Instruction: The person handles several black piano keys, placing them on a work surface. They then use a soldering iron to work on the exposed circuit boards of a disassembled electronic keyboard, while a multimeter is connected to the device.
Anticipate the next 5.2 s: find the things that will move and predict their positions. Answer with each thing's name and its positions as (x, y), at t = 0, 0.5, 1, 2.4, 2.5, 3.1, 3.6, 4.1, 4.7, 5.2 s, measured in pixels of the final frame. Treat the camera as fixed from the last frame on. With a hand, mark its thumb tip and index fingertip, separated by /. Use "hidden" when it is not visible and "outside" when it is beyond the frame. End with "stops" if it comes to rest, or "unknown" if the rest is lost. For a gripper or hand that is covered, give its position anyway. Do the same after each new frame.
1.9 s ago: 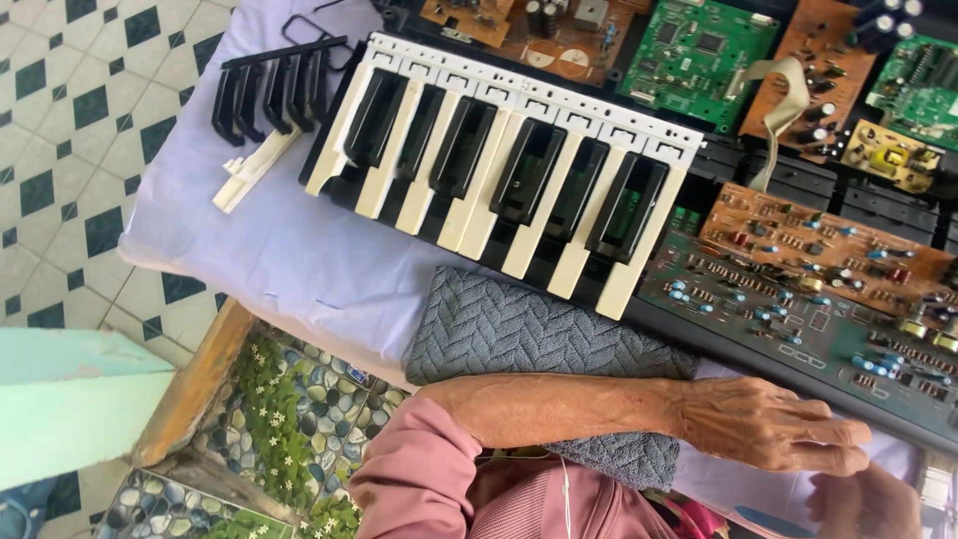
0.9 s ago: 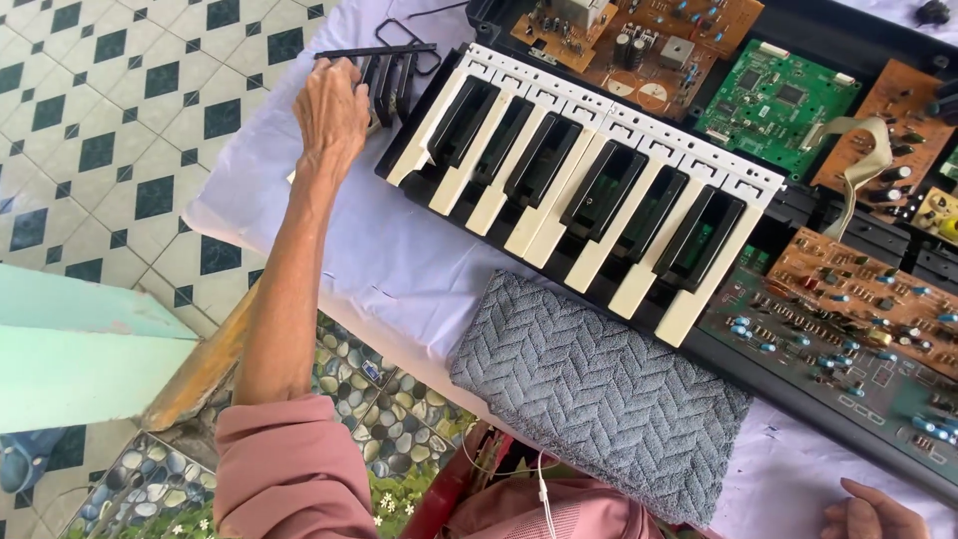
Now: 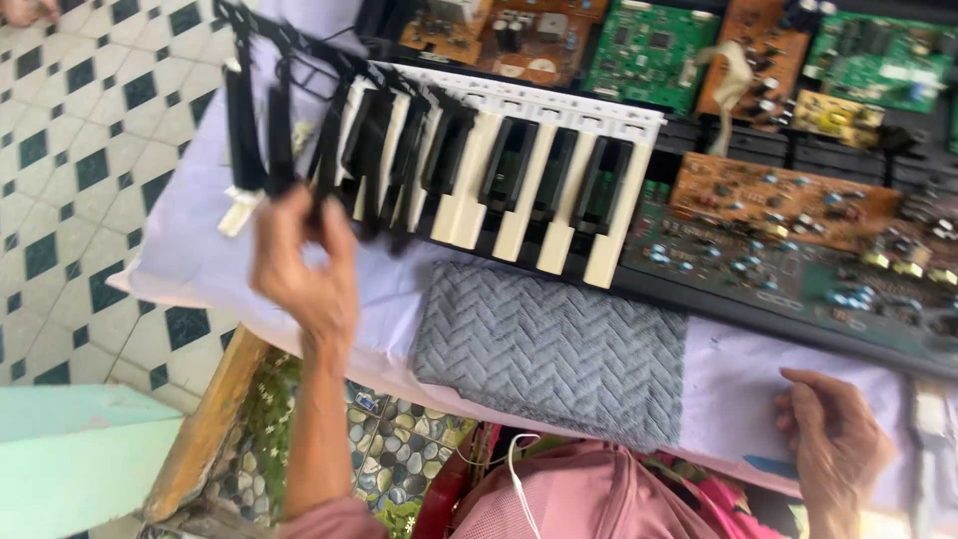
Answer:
set of five black piano keys: (332, 142) (708, 338) (714, 391) (706, 383) (707, 381) (710, 355) (724, 366) stops
left hand: (329, 202)/(319, 195) (679, 404)/(678, 379) (632, 427)/(628, 355) (670, 415)/(662, 364) (672, 410)/(665, 358) (677, 400)/(668, 335) (677, 403)/(668, 333) (685, 416)/(671, 338) (691, 426)/(668, 335) (687, 417)/(665, 334)
right hand: (806, 386)/(796, 375) (706, 425)/(750, 378) (770, 447)/(777, 388) (752, 442)/(764, 395) (758, 435)/(768, 391) (764, 406)/(768, 369) (775, 407)/(775, 370) stops

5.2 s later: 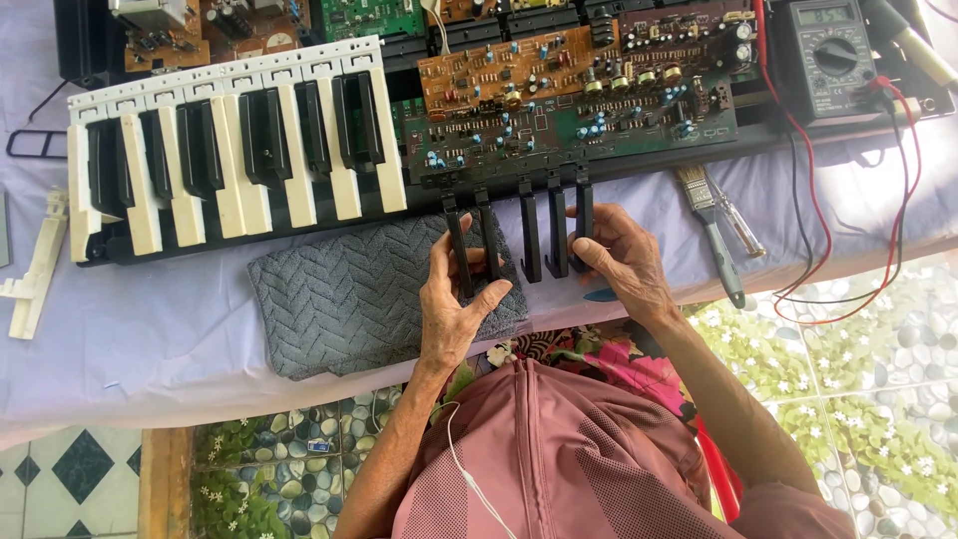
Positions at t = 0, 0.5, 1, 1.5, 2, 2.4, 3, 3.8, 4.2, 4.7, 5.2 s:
set of five black piano keys: (527, 225) (531, 223) (536, 226) (115, 198) outside (36, 204) hidden hidden hidden hidden hidden
left hand: (509, 282)/(465, 222) (481, 271)/(457, 228) (473, 267)/(442, 226) (81, 281)/(54, 257) outside (17, 237)/outside (100, 249)/(121, 243) (596, 224)/(616, 199) (584, 201)/(610, 189) (590, 208)/(613, 206) (595, 218)/(625, 215)
right hand: (576, 239)/(570, 214) (580, 238)/(574, 214) (591, 238)/(592, 212) (582, 233)/(573, 206) (573, 229)/(561, 215) (571, 237)/(556, 222) (573, 242)/(555, 229) (584, 242)/(573, 247) (586, 256)/(576, 256) (744, 229)/(755, 217) (740, 228)/(748, 213)

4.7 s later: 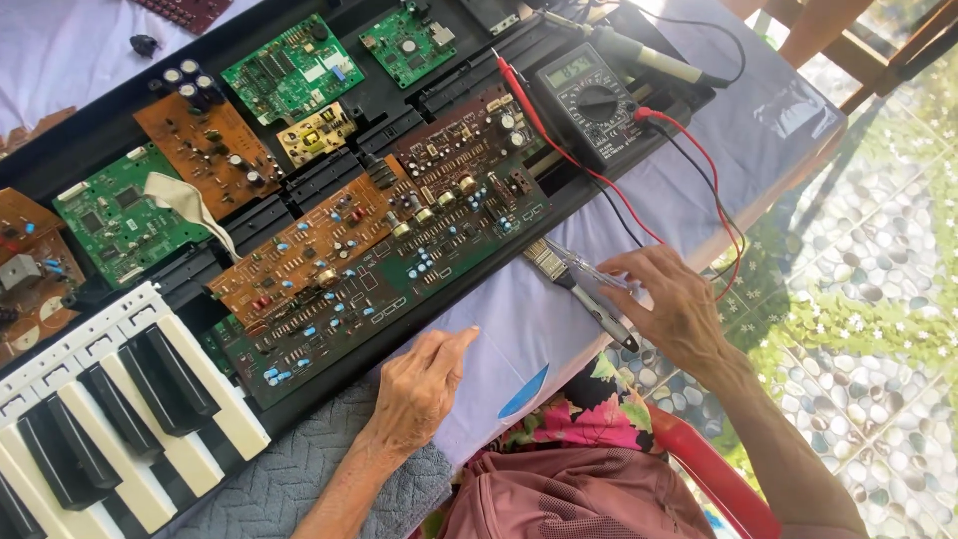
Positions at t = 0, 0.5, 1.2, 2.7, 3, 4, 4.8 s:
clear-handled tester screwdriver: (596, 274) (600, 273) (600, 270) (629, 195) (598, 185) (577, 182) (604, 267)
left hand: (456, 340)/(475, 331) (468, 336)/(493, 324) (473, 340)/(496, 330) stops
right hand: (601, 285)/(605, 272) (598, 284)/(598, 267) (606, 278)/(596, 257) (645, 188)/(656, 177) (603, 185)/(607, 176) (591, 184)/(589, 174) (600, 279)/(602, 268)

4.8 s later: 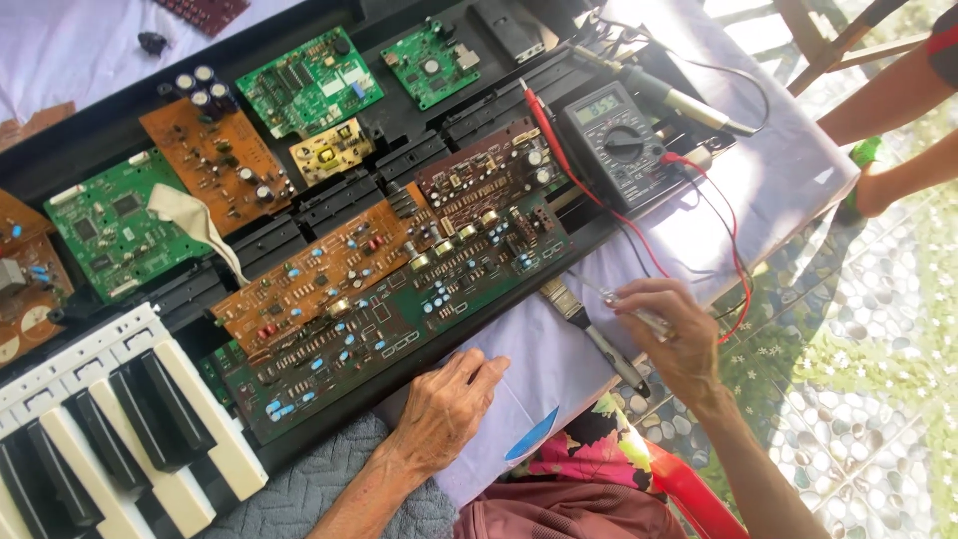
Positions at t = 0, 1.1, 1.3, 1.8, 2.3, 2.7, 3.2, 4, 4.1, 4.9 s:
clear-handled tester screwdriver: (621, 304) (650, 307) (674, 300) (633, 279) (654, 221) (699, 276) (611, 313) (586, 297) (585, 295) (604, 312)
right hand: (617, 316)/(621, 306) (652, 315)/(654, 286) (670, 303)/(684, 271) (635, 276)/(646, 262) (689, 213)/(680, 206) (699, 266)/(691, 272) (604, 325)/(595, 306) (598, 323)/(583, 305) (599, 324)/(584, 305) (650, 304)/(654, 296)

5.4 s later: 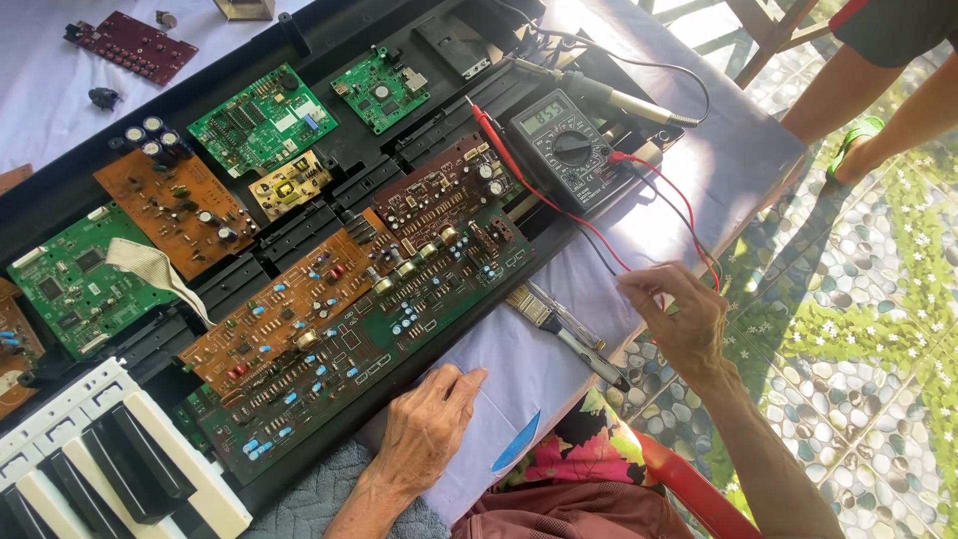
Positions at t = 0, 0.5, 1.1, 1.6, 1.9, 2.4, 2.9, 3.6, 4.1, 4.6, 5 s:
right hand: (621, 284)/(624, 283) (597, 296)/(607, 294) (619, 282)/(624, 279) (563, 345)/(562, 316) (568, 356)/(563, 321) (576, 339)/(568, 316) (567, 338)/(562, 315) (557, 333)/(552, 312) (555, 333)/(551, 311) (554, 330)/(552, 308) (560, 334)/(552, 308)

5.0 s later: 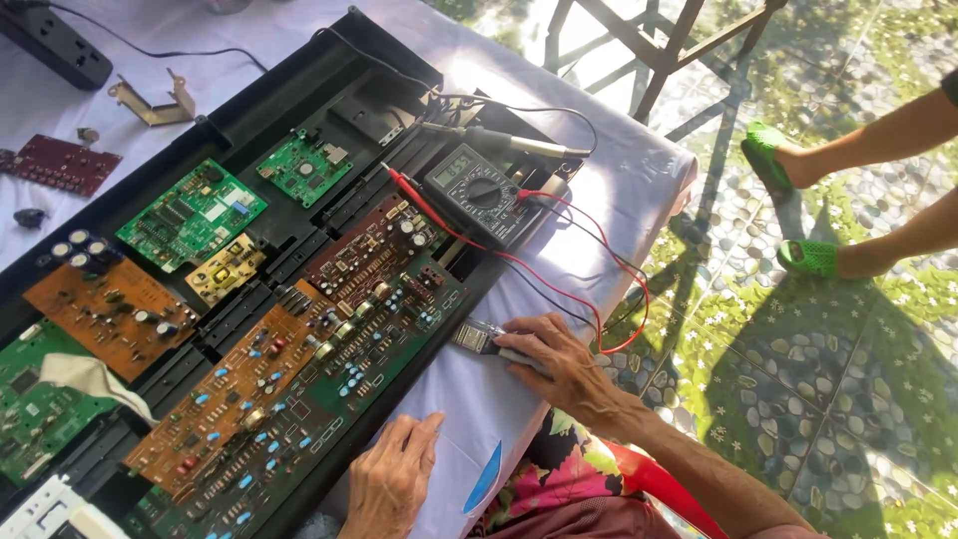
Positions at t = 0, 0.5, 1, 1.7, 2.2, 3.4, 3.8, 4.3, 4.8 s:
clear-handled tester screwdriver: (491, 328) (491, 328) (491, 328) (491, 328) (491, 328) (501, 339) (542, 316) (503, 357) hidden
gray-handled paintbrush: (504, 352) (504, 352) (504, 352) (504, 352) (504, 352) (504, 352) (504, 352) (495, 363) (513, 315)
right hand: (511, 363)/(498, 340) (527, 341)/(515, 325) (533, 357)/(529, 341) (518, 380)/(509, 356) (518, 379)/(505, 351) (532, 354)/(522, 347) (577, 307)/(588, 287) (506, 373)/(506, 350) (528, 315)/(527, 300)

